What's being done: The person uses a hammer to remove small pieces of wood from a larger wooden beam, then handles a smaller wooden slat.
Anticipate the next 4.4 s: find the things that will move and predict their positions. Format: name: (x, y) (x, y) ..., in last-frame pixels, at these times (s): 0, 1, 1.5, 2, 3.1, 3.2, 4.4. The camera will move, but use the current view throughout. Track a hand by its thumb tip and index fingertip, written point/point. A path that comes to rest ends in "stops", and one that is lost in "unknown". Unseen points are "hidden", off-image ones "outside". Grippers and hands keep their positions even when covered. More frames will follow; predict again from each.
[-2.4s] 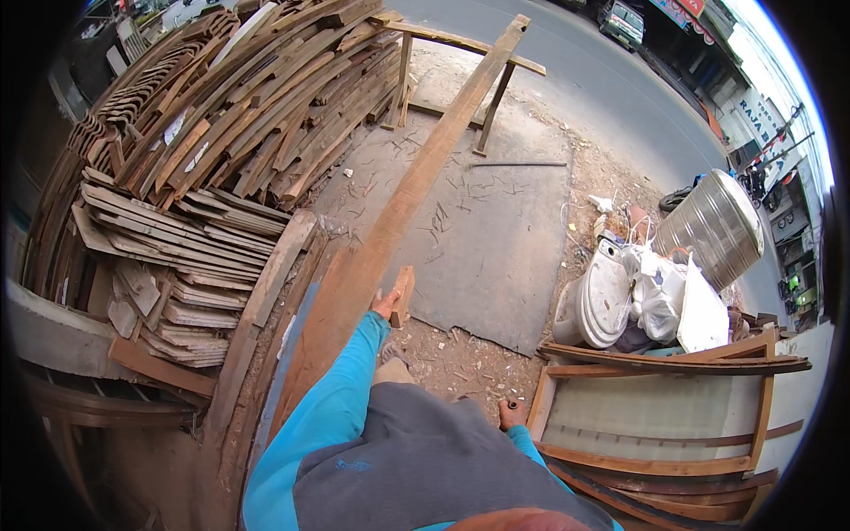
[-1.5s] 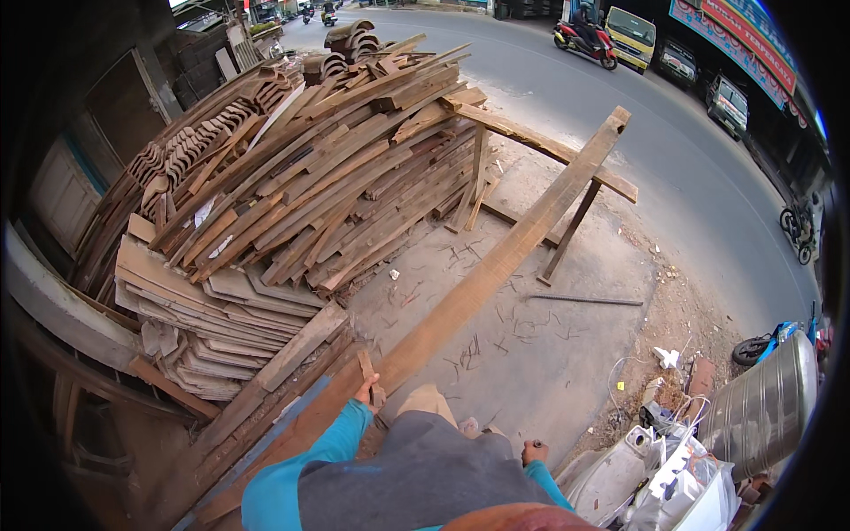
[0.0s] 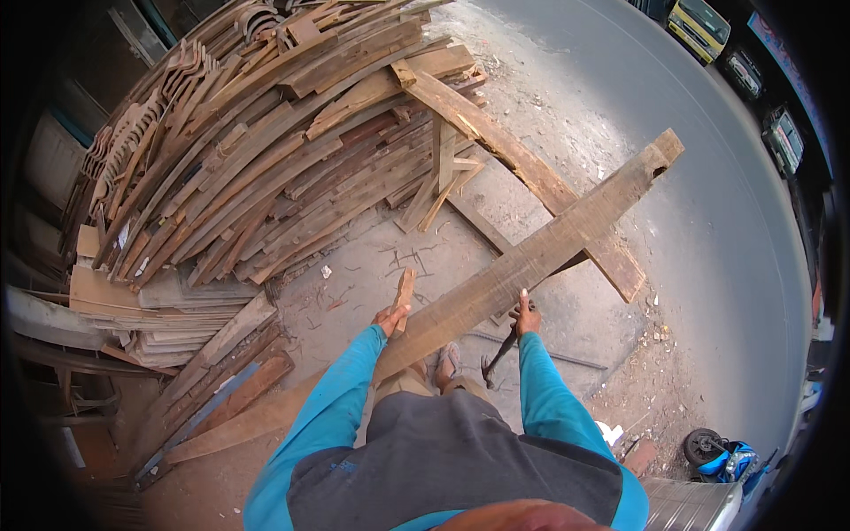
long wooden beam: (445, 319) (435, 324) (409, 298) (386, 312) (415, 310) (411, 313) (337, 323)
short wooden block: (402, 300) (405, 293) (383, 266) (308, 204) (252, 134) stops
claw hammer: (506, 345) (483, 321) (462, 288) (470, 289) (479, 297) (481, 293) (329, 349)
left hand: (405, 311)/(400, 315) (402, 296)/(405, 308) (382, 275)/(382, 285) (325, 219)/(304, 226) (338, 259)/(330, 253) (346, 264)/(339, 259) (330, 332)/(332, 332)
right hand: (519, 293)/(520, 302) (498, 271)/(501, 287) (464, 240)/(476, 263) (467, 242)/(483, 256) (485, 246)/(487, 260) (484, 246)/(488, 261) (341, 396)/(353, 374)

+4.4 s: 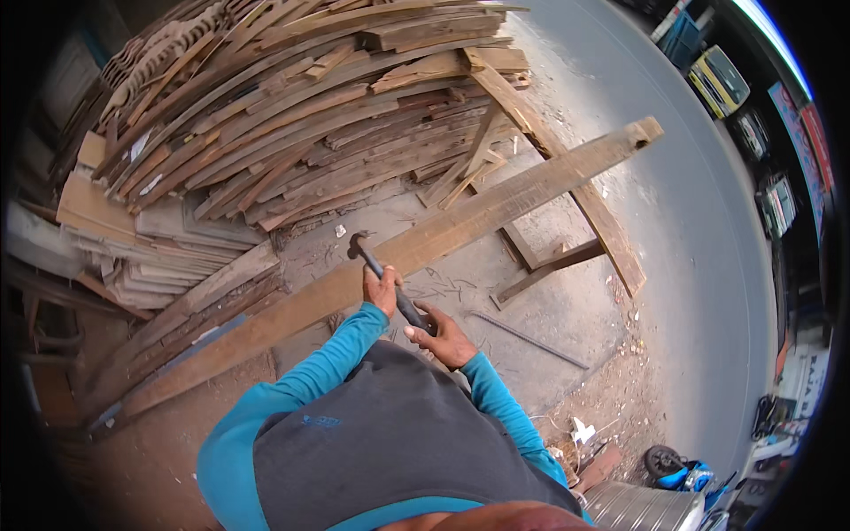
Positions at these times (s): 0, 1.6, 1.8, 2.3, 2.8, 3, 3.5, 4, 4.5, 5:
claw hammer: (389, 285) (404, 303) (405, 299) (412, 298) (419, 279) (407, 272) (341, 321) (359, 376) (469, 401) (527, 417)
yellow and black handled chisel: hidden (186, 158) (182, 161) (189, 205) (290, 417) (316, 468) (302, 488) (309, 489) (321, 465) (384, 362)
left hand: (389, 269)/(388, 270) (173, 158)/(176, 151) (172, 165)/(176, 156) (190, 213)/(178, 208) (285, 408)/(282, 418) (316, 460)/(314, 469) (299, 486)/(299, 494) (313, 483)/(312, 484) (325, 458)/(323, 459) (390, 350)/(383, 353)
right hand: (408, 334)/(411, 314) (390, 325)/(400, 328) (394, 325)/(404, 329) (402, 320)/(413, 323) (415, 302)/(422, 305) (404, 297)/(414, 298) (341, 339)/(353, 338) (371, 397)/(380, 387) (465, 420)/(476, 417) (519, 424)/(517, 429)

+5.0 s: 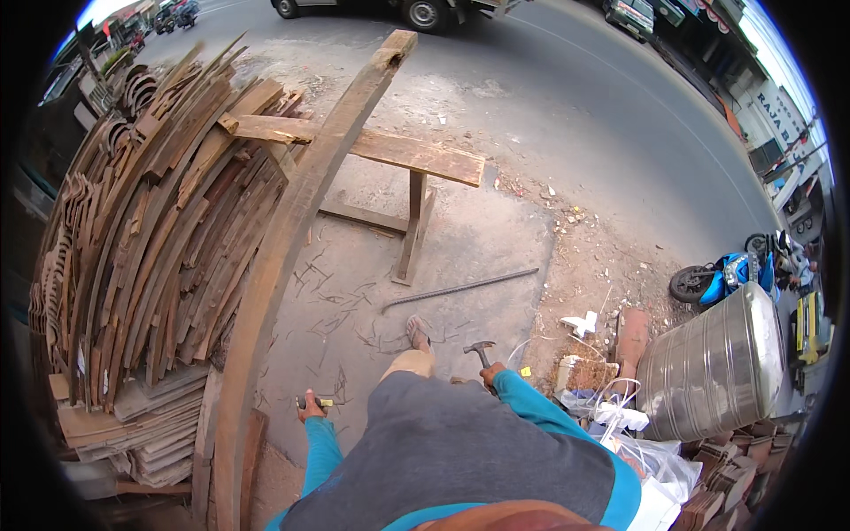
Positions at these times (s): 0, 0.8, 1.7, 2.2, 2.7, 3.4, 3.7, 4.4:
claw hammer: (485, 362) hidden (574, 237) (558, 192) (508, 107) (439, 32) (426, 24) outside
yellow and black handled chisel: (320, 402) (438, 154) (485, 142) (466, 129) (407, 39) (368, 38) (377, 36) (392, 39)
left hand: (311, 390)/(311, 396) (460, 150)/(445, 149) (500, 142)/(492, 139) (480, 126)/(472, 123) (416, 25)/(403, 33) (384, 27)/(373, 31) (387, 28)/(380, 25) (396, 35)/(392, 26)
right hand: (482, 374)/(487, 378) (518, 344)/(521, 350) (570, 244)/(571, 251) (560, 197)/(565, 206) (514, 109)/(519, 113) (439, 35)/(442, 39) (428, 28)/(431, 31) (438, 0)/(439, 4)

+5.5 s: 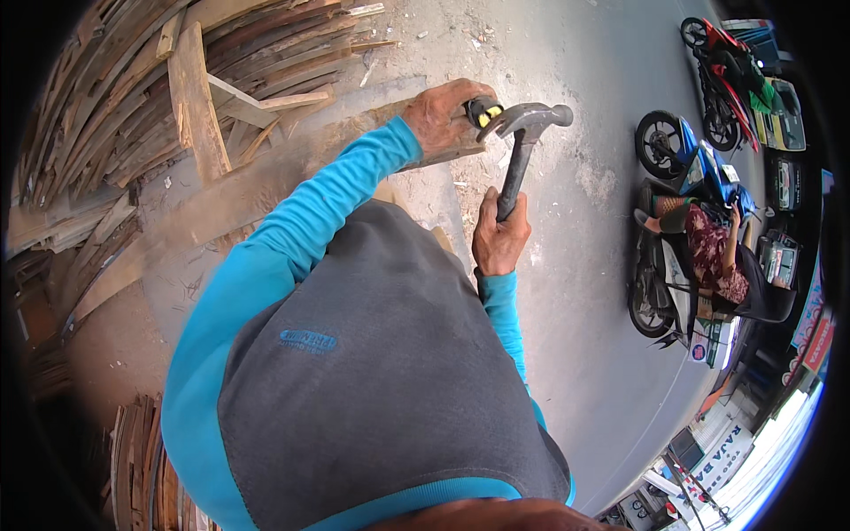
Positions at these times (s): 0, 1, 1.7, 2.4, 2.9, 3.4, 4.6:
claw hammer: (518, 162) (539, 162) (517, 150) (508, 124) (546, 195) (498, 171) (470, 40)
yellow and black handled chisel: (483, 114) (471, 129) (471, 147) (472, 128) (488, 130) (488, 118) (440, 47)
left hand: (480, 121)/(492, 97) (491, 160)/(487, 153) (479, 134)/(499, 91) (454, 85)/(441, 89) (469, 136)/(498, 113) (470, 126)/(494, 106) (440, 39)/(449, 49)
right hand: (492, 199)/(498, 208) (487, 155)/(497, 157) (477, 166)/(487, 154) (468, 136)/(489, 139) (531, 200)/(510, 199) (478, 189)/(485, 199) (416, 47)/(456, 42)

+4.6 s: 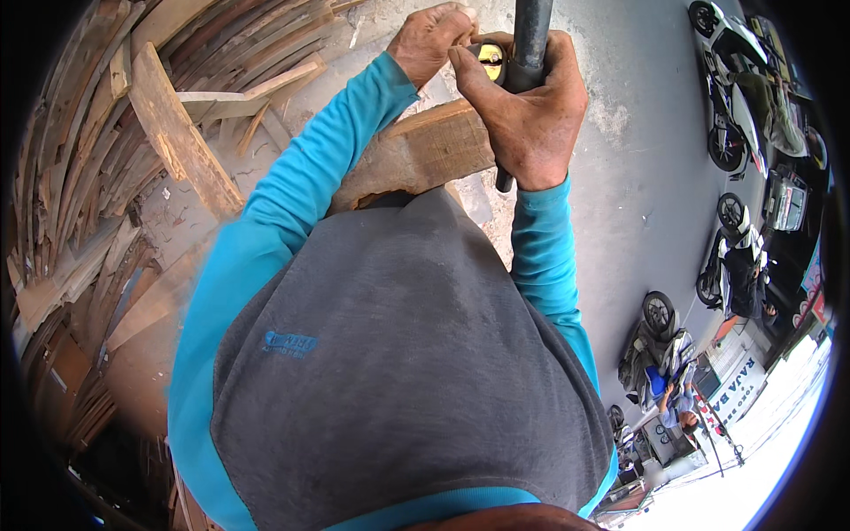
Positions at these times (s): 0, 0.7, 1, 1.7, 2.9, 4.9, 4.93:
claw hammer: (529, 53) (576, 183) (536, 163) (527, 231) (479, 306) (493, 256) (494, 257)
yellow and black handled chisel: (489, 61) (502, 190) (481, 195) (522, 263) (492, 319) hidden hidden
thin wooden slat: (454, 40) (331, 80) (346, 66) (386, 231) (454, 375) (443, 327) (443, 327)
left hand: (465, 22)/(475, 31) (262, 31)/(306, 22) outside (328, 181)/(389, 126) (447, 382)/(441, 362) (441, 330)/(420, 325) (442, 331)/(421, 326)
right hand: (457, 61)/(509, 53) (525, 180)/(547, 188) (491, 178)/(514, 171) (514, 267)/(523, 252) (490, 329)/(491, 306) (528, 234)/(503, 226) (529, 234)/(503, 226)

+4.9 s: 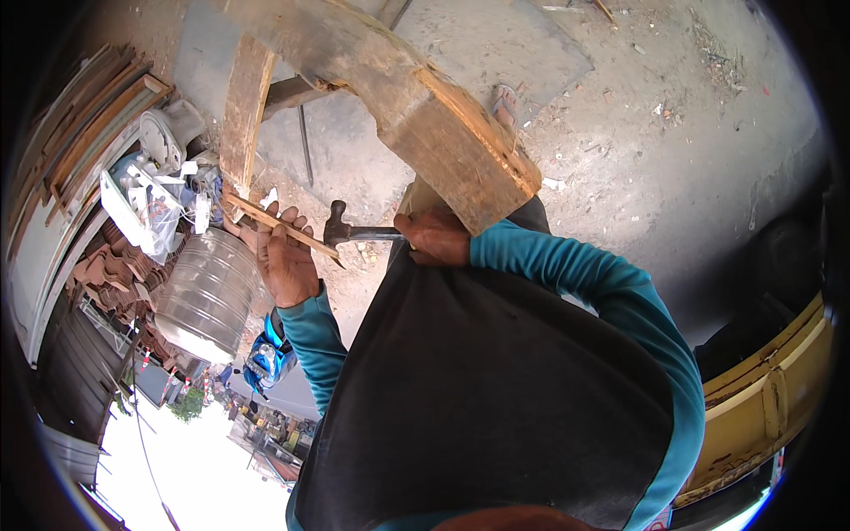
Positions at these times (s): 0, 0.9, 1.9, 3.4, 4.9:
claw hammer: (376, 234) (387, 232) (341, 201) (338, 211) (590, 176)
yellow and black handled chisel: hidden (425, 243) (364, 215) (363, 225) (325, 74)
thin wooden slat: (283, 227) (292, 235) (220, 299) (300, 247) hidden
left hand: (277, 229)/(274, 206) (287, 242)/(281, 221) (219, 310)/(212, 287) (299, 249)/(299, 239) (346, 100)/(299, 68)
right hand: (415, 256)/(410, 228) (424, 253)/(418, 225) (363, 224)/(365, 204) (359, 236)/(362, 207) (561, 198)/(576, 179)

